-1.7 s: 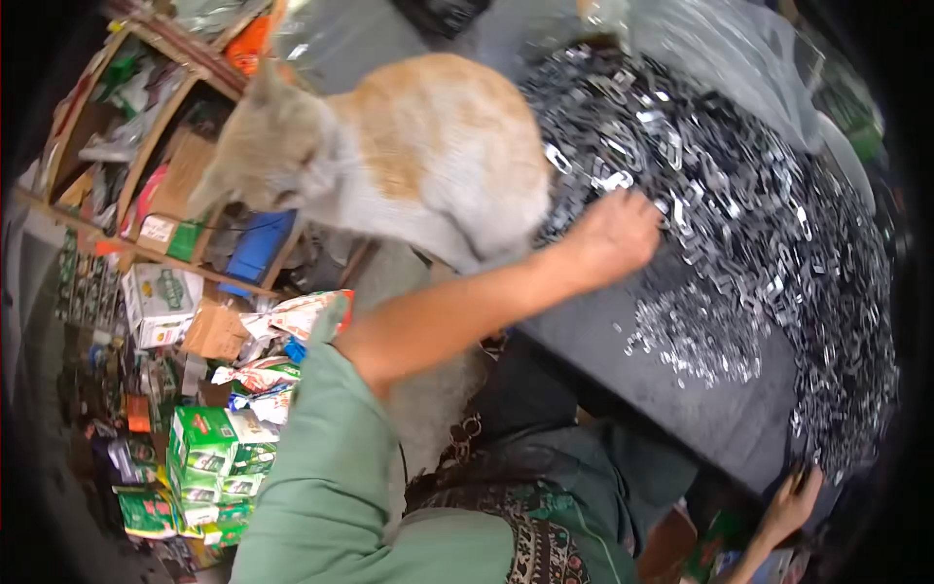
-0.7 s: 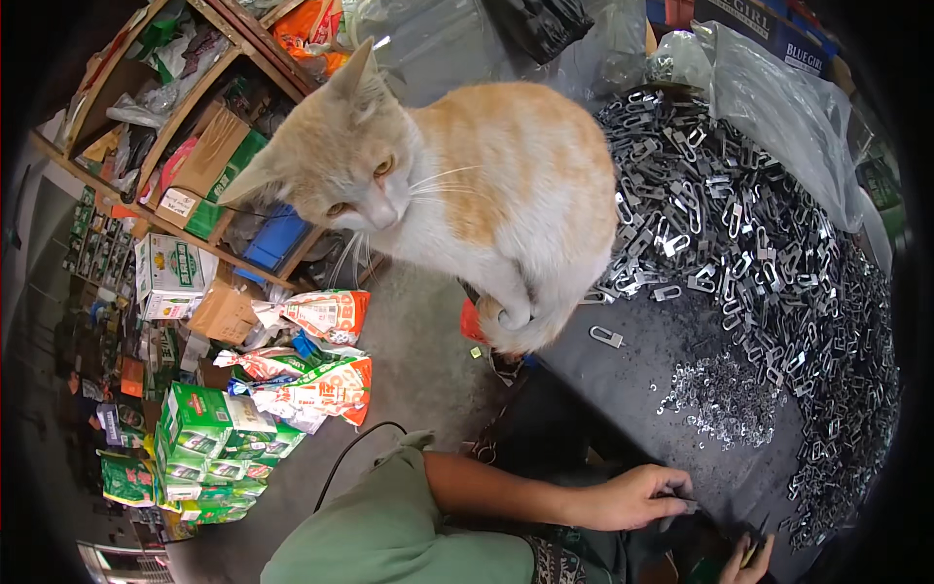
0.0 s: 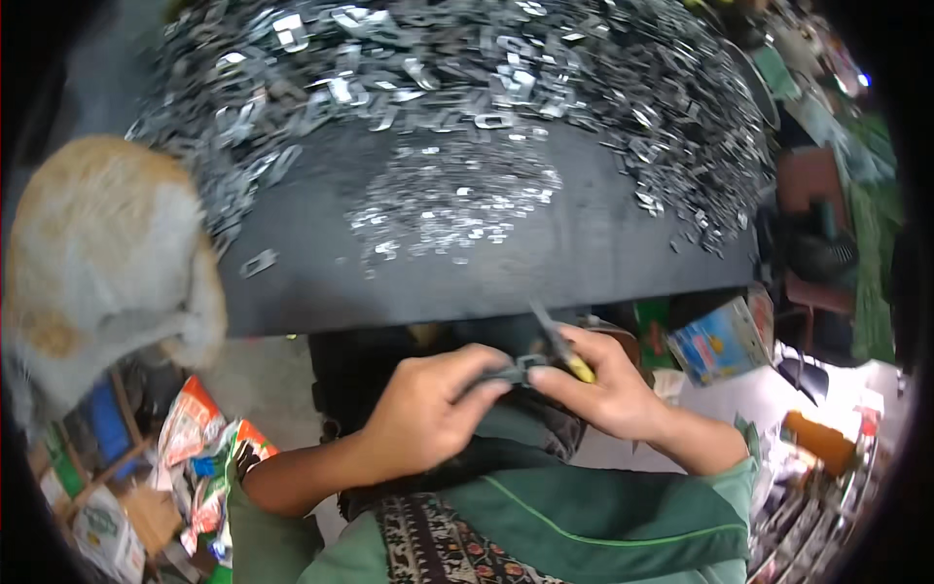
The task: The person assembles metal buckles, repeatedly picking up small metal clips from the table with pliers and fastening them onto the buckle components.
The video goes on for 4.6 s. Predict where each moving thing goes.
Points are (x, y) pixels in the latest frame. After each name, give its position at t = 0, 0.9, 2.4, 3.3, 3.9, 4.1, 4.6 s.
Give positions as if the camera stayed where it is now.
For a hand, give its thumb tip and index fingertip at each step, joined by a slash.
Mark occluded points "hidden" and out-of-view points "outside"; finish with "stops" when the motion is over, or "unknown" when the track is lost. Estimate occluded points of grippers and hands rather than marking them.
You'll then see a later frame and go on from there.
yellow-handled needle-nose pliers: (559, 343) (580, 250) (585, 348) (652, 288) (586, 334) (570, 342) (613, 252)
metal snap hook: (493, 377) (496, 372) (504, 354) (527, 387) (522, 366) (531, 363) (493, 365)
rectangular metal buckle ring: (530, 368) (521, 370) (529, 356) (621, 305) (550, 360) (548, 358) (520, 358)
left hand: (500, 382)/(511, 362) (502, 370)/(522, 363) (510, 361)/(518, 351) (518, 397)/(537, 345) (521, 371)/(529, 358) (519, 376)/(531, 348) (503, 368)/(521, 361)
right hand: (529, 381)/(537, 367) (587, 275)/(604, 249) (590, 362)/(608, 327) (618, 315)/(628, 301) (561, 363)/(565, 331) (554, 361)/(564, 332) (614, 279)/(633, 252)

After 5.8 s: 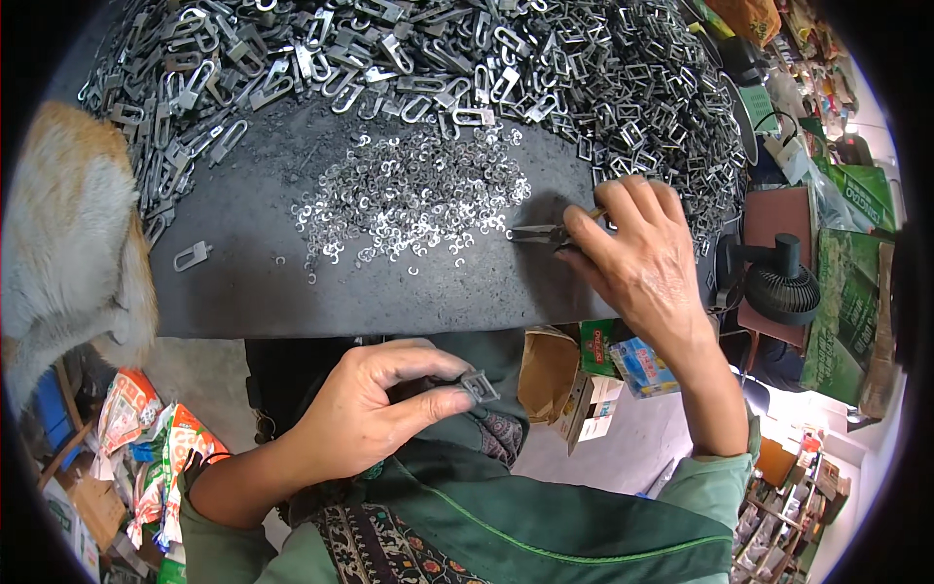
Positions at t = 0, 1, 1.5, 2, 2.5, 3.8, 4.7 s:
yellow-handled needle-nose pliers: (559, 235) (520, 337) (510, 391) (589, 258) (519, 109) (536, 388) (556, 245)
metal snap hook: (450, 385) (430, 356) (419, 405) hidden hidden hidden hidden
rectangular metal buckle ring: (479, 387) (459, 357) (447, 402) hidden hidden hidden hidden
metal snap hook: hidden hidden hidden hidden (342, 197) (457, 383) (418, 381)
rectangular metal buckle ring: hidden hidden hidden hidden hidden (491, 372) (444, 369)
small C-shaped metal clip: (509, 234) (463, 355) hidden hidden hidden hidden hidden
left hand: (465, 402)/(471, 383) (443, 373)/(455, 355) (421, 399)/(413, 355) (463, 112)/(486, 93) (358, 213)/(370, 185) (450, 385)/(464, 384) (421, 390)/(440, 372)
right hand: (574, 249)/(586, 223) (527, 357)/(535, 308) (515, 400)/(528, 366) (578, 260)/(588, 233) (535, 114)/(537, 108) (505, 387)/(504, 367) (551, 279)/(570, 244)

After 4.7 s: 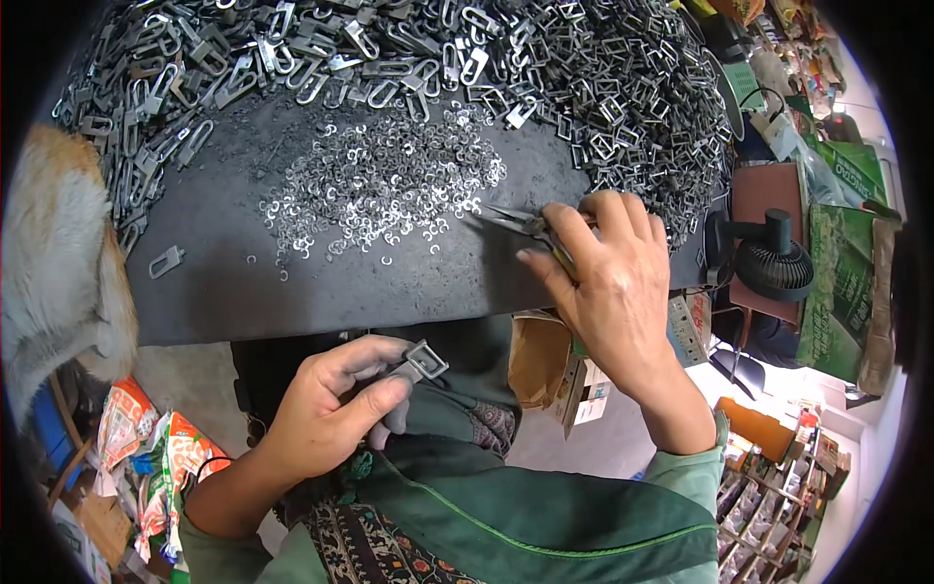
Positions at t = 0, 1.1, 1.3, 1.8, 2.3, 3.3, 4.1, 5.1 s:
yellow-handled needle-nose pliers: (537, 226) (496, 337) (498, 341) (466, 376) (540, 137) (525, 318) (494, 340) (542, 220)
metal snap hook: hidden hidden hidden hidden (400, 114) (434, 355) (442, 383) (424, 386)
rectangular metal buckle ring: hidden hidden hidden hidden hidden (474, 329) (474, 372) (451, 382)
left hand: (403, 385)/(422, 365) (423, 370)/(427, 360) (429, 372)/(431, 361) (541, 123)/(522, 98) (405, 116)/(413, 89) (422, 352)/(445, 358) (447, 386)/(465, 370) (438, 399)/(445, 383)
right hand: (533, 262)/(552, 225) (502, 360)/(512, 308) (507, 357)/(511, 311) (481, 389)/(484, 353) (527, 154)/(547, 149) (466, 333)/(476, 329) (471, 366)/(488, 335) (556, 237)/(558, 202)

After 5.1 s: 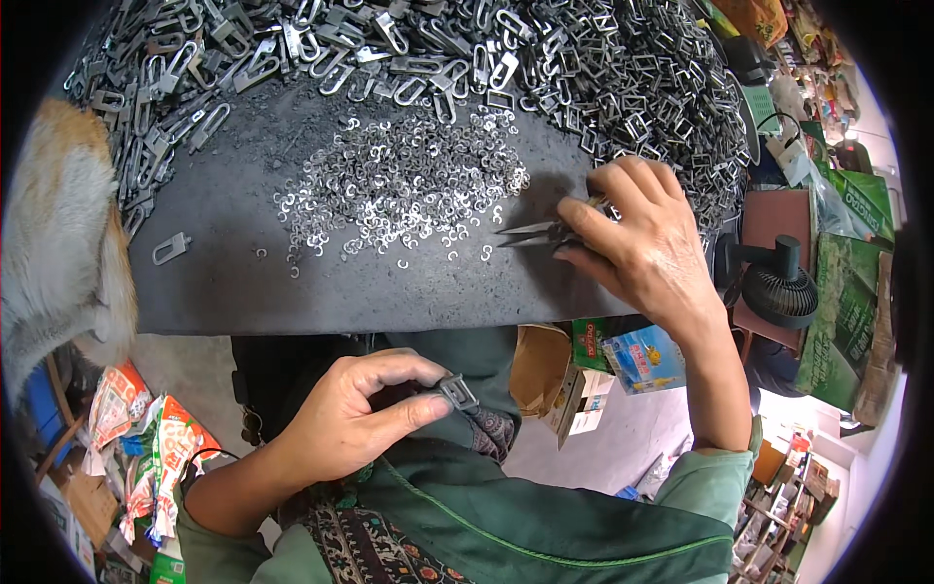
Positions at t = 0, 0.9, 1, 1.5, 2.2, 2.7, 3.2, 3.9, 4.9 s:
yellow-handled needle-nose pliers: (560, 232) (539, 294) (532, 313) (512, 340) (557, 127) (540, 125) (540, 338) (515, 290) (515, 287)
metal snap hook: (430, 393) (429, 347) (430, 351) (416, 356) hidden hidden hidden hidden hidden
rectangular metal buckle ring: (458, 391) (457, 350) (456, 347) (448, 352) hidden hidden hidden hidden hidden
metal snap hook: hidden hidden hidden hidden (266, 284) (415, 344) (454, 358) (424, 388) (409, 351)
rectangular metal buckle ring: hidden hidden hidden hidden hidden hidden (489, 347) (455, 382) (438, 346)
small C-shaped metal clip: hidden (469, 313) (460, 339) hidden hidden hidden hidden hidden hidden
left hand: (444, 408)/(452, 391) (434, 365)/(446, 351) (435, 359)/(444, 344) (426, 365)/(435, 350) (258, 286)/(253, 263) (411, 349)/(424, 341) (447, 361)/(457, 349) (430, 398)/(449, 376) (412, 367)/(425, 348)
right hand: (573, 251)/(579, 216) (549, 306)/(557, 257) (548, 324)/(552, 272) (521, 367)/(533, 317) (549, 145)/(565, 140) (538, 150)/(549, 140) (509, 353)/(508, 335) (504, 326)/(528, 269) (533, 293)/(533, 242)

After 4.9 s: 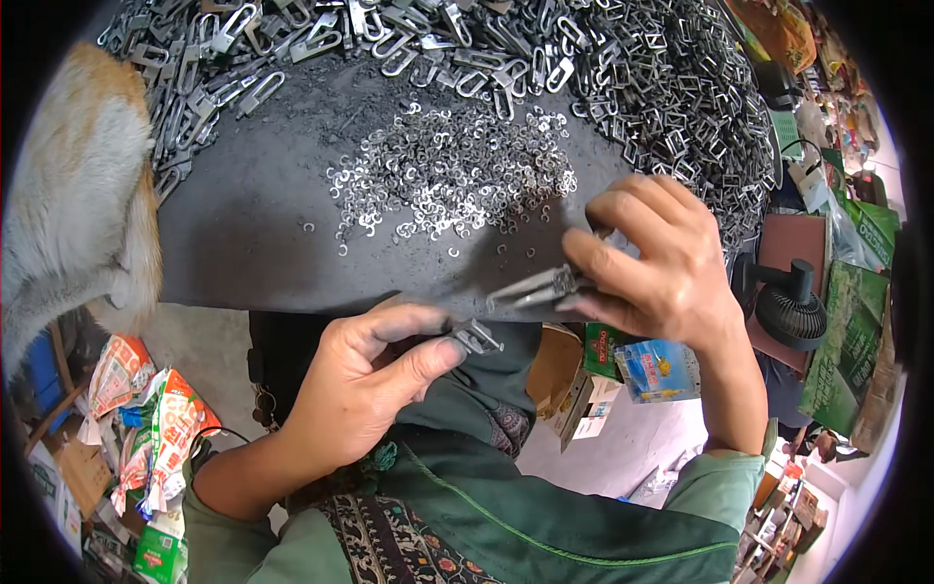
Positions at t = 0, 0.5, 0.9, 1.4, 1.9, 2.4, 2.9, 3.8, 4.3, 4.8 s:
yellow-handled needle-nose pliers: (560, 285) (562, 317) (495, 367) (621, 112) (595, 105) (595, 336) (567, 339) (556, 262) (559, 298) (555, 329)
metal snap hook: (451, 340) (465, 343) (411, 363) hidden hidden hidden hidden hidden hidden hidden
rectangular metal buckle ring: (480, 337) (493, 342) (435, 364) hidden hidden hidden hidden hidden hidden hidden
metal snap hook: hidden hidden hidden (497, 26) (445, 313) (514, 337) (509, 356) (450, 368) (456, 340) (463, 345)
rectangular metal buckle ring: hidden hidden hidden hidden hidden (548, 335) (534, 354) (483, 373) (485, 341) (491, 345)
small C-shaped metal clip: (490, 305) (492, 339) hidden hidden hidden hidden hidden hidden hidden hidden
small C-shaped metal clip: (532, 252) (532, 252) (532, 252) (532, 252) (532, 252) (532, 252) (532, 252) (502, 244) (493, 308) (493, 345)
left hand: (454, 356)/(466, 338) (471, 354)/(482, 338) (552, 129)/(537, 91) (521, 63)/(500, 48) (439, 323)/(451, 301) (502, 349)/(518, 331) (504, 367)/(506, 344) (468, 378)/(475, 363) (463, 353)/(464, 332) (468, 354)/(476, 340)
right hand: (575, 292)/(582, 243) (568, 334)/(583, 286) (502, 389)/(520, 356) (625, 132)/(637, 122) (613, 116)/(620, 117) (566, 346)/(564, 333) (535, 368)/(544, 356) (562, 290)/(577, 246) (568, 313)/(589, 270) (554, 353)/(573, 299)

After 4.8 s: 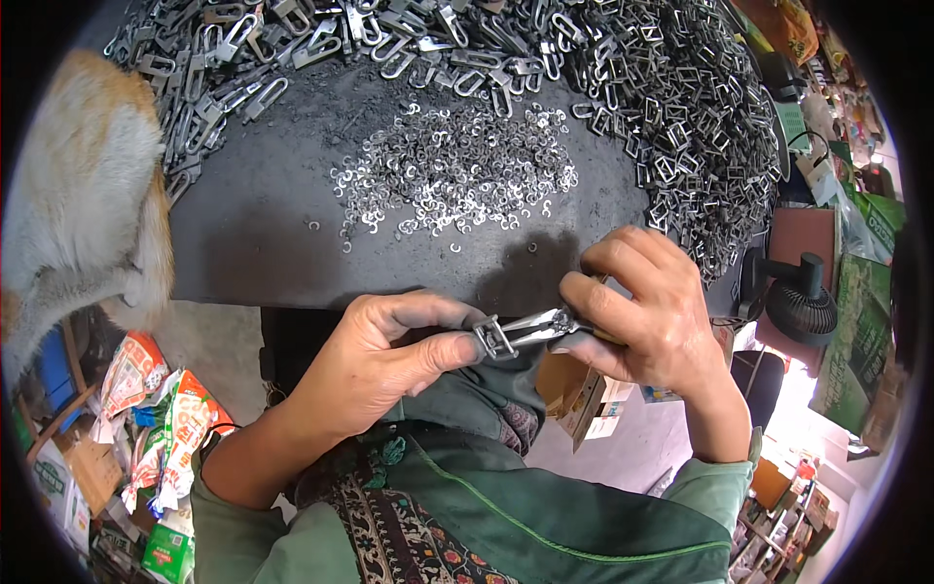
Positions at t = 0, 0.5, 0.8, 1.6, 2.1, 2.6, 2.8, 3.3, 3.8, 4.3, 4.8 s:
yellow-handled needle-nose pliers: (559, 323) (565, 326) (567, 326) (575, 332) (606, 128) (602, 283) (616, 292) (588, 291) (531, 416) (561, 364) (586, 273)
metal snap hook: hidden hidden hidden hidden (487, 185) (539, 322) (536, 321) (533, 323) (498, 391) (511, 375) (454, 367)
rectangular metal buckle ring: hidden hidden hidden hidden hidden (558, 293) (571, 299) (555, 317) (528, 394) (533, 371) (484, 381)
left hand: (472, 347)/(480, 334) (479, 346)/(486, 331) (487, 349)/(495, 332) (565, 98)/(559, 85) (488, 202)/(489, 193) (529, 325)/(538, 320) (521, 326)/(532, 325) (503, 325)/(517, 303) (485, 395)/(494, 365) (459, 367)/(479, 355) (449, 376)/(477, 365)
right hand: (557, 347)/(576, 292) (559, 355)/(579, 301) (564, 350)/(579, 297) (584, 340)/(592, 307) (615, 138)/(624, 131) (557, 295)/(565, 297) (568, 297)/(575, 299) (556, 308)/(548, 326) (536, 394)/(554, 378) (526, 389)/(536, 383) (585, 304)/(608, 269)

